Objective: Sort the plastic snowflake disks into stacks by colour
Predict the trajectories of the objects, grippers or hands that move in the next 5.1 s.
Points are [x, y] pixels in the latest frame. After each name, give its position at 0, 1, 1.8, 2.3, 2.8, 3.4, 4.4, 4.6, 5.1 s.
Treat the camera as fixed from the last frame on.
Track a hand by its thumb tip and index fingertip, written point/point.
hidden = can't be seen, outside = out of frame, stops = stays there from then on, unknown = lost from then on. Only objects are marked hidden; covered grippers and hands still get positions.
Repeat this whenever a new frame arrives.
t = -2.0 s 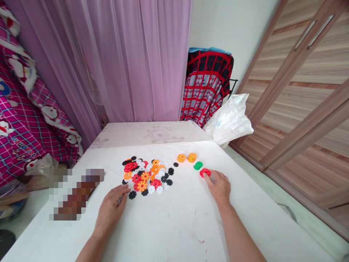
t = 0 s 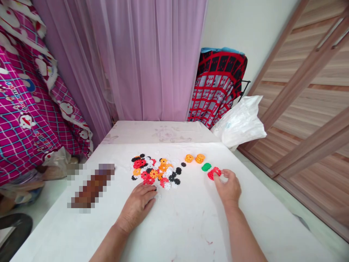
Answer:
red snowflake disk: hidden [164, 182] [162, 184] [163, 182] [170, 171] [215, 173] [213, 175] stops
red snowflake disk: hidden hidden [147, 185] [147, 185] [147, 185] [147, 185] [147, 185] [148, 186] [165, 176]
left hand: [154, 198]/[158, 194] [141, 190]/[145, 185] [134, 185]/[137, 184] [140, 189]/[143, 183] [143, 190]/[143, 182] [141, 188]/[141, 182] [137, 189]/[144, 184] [135, 188]/[142, 183] [135, 187]/[141, 182]
right hand: [215, 173]/[221, 171] [187, 180]/[183, 178] [164, 183]/[162, 180] [162, 187]/[163, 177] [174, 171]/[172, 172] [219, 170]/[218, 170] [155, 186]/[153, 184] [149, 187]/[150, 185] [171, 176]/[168, 179]

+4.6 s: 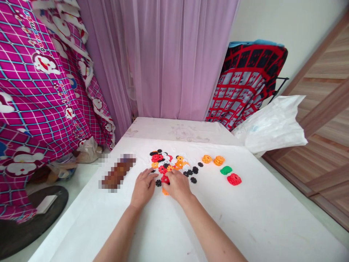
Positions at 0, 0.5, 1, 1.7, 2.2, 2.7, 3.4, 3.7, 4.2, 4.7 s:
red snowflake disk: [165, 180] [181, 173] [242, 178] [233, 179] stops
left hand: [152, 179]/[158, 176] [153, 178]/[157, 175] [154, 178]/[156, 175] [153, 178]/[155, 174] [154, 178]/[156, 175] [154, 178]/[156, 175] [161, 180]/[161, 169] [168, 186]/[169, 178] [163, 199]/[158, 180] [154, 187]/[163, 184]
right hand: [166, 180]/[166, 179] [187, 173]/[184, 176] [247, 179]/[244, 178] [239, 177]/[239, 173] [232, 182]/[230, 172] [229, 177]/[236, 172] [222, 172]/[228, 169] [180, 176]/[179, 166] [186, 187]/[182, 181] [190, 186]/[184, 180]

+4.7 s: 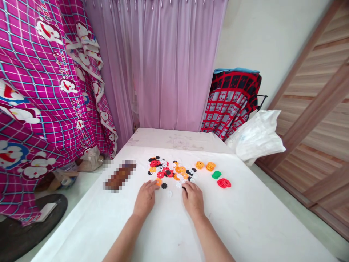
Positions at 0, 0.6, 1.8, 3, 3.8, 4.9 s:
orange snowflake disk: hidden hidden hidden hidden [182, 176] [205, 169]
left hand: [152, 190]/[161, 188] [168, 204]/[168, 189] [166, 188]/[162, 175] [153, 179]/[157, 177] stops
right hand: [185, 189]/[180, 185] [192, 194]/[187, 191] [176, 188]/[174, 182] [177, 181]/[174, 180] [184, 178]/[183, 175] [205, 168]/[203, 168]

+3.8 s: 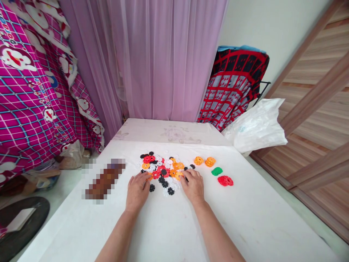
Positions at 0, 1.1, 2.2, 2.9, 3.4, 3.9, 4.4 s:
orange snowflake disk: [179, 175] [202, 164] [199, 161] [198, 160] hidden hidden hidden
orange snowflake disk: [181, 167] [181, 167] [181, 167] [181, 165] [198, 159] stops
right hand: [182, 177]/[180, 173] [203, 163]/[200, 162] [201, 163]/[201, 160] [182, 168]/[181, 162] [200, 161]/[201, 154] [191, 162]/[189, 159] [174, 167]/[177, 165]

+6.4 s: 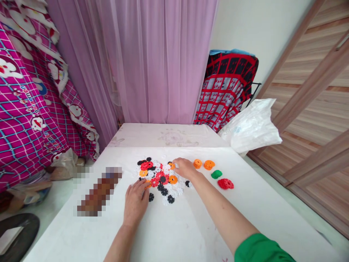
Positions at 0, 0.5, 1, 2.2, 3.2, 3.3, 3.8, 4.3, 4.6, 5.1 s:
orange snowflake disk: [172, 166] [170, 165] [170, 163] [209, 164] stops
orange snowflake disk: hidden hidden hidden [171, 169] [171, 169] [171, 169] [166, 167] [188, 163] [200, 161] [198, 162]
right hand: [177, 168]/[172, 164] [166, 168]/[169, 164] [169, 167]/[172, 161] [217, 164]/[215, 165] [177, 172]/[173, 168] [172, 173]/[170, 168] [169, 168]/[167, 165] unknown

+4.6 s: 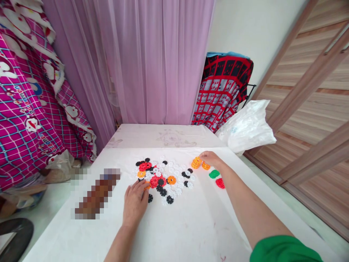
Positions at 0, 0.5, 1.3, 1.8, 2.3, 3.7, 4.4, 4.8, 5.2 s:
orange snowflake disk: hidden hidden hidden hidden [147, 165] [207, 162] stops
orange snowflake disk: hidden hidden hidden hidden [148, 172] [148, 172] [148, 172] [147, 172] [156, 164]
left hand: [146, 189]/[150, 185] [146, 189]/[150, 185] [130, 185]/[132, 175] [129, 185]/[129, 175] [131, 184]/[131, 175] stops
right hand: [201, 158]/[198, 159] [197, 161]/[194, 156] [141, 180]/[139, 178] [142, 166]/[139, 164] [157, 164]/[153, 165] [208, 162]/[206, 154] [175, 166]/[171, 166] [147, 175]/[148, 170] [156, 168]/[156, 160]

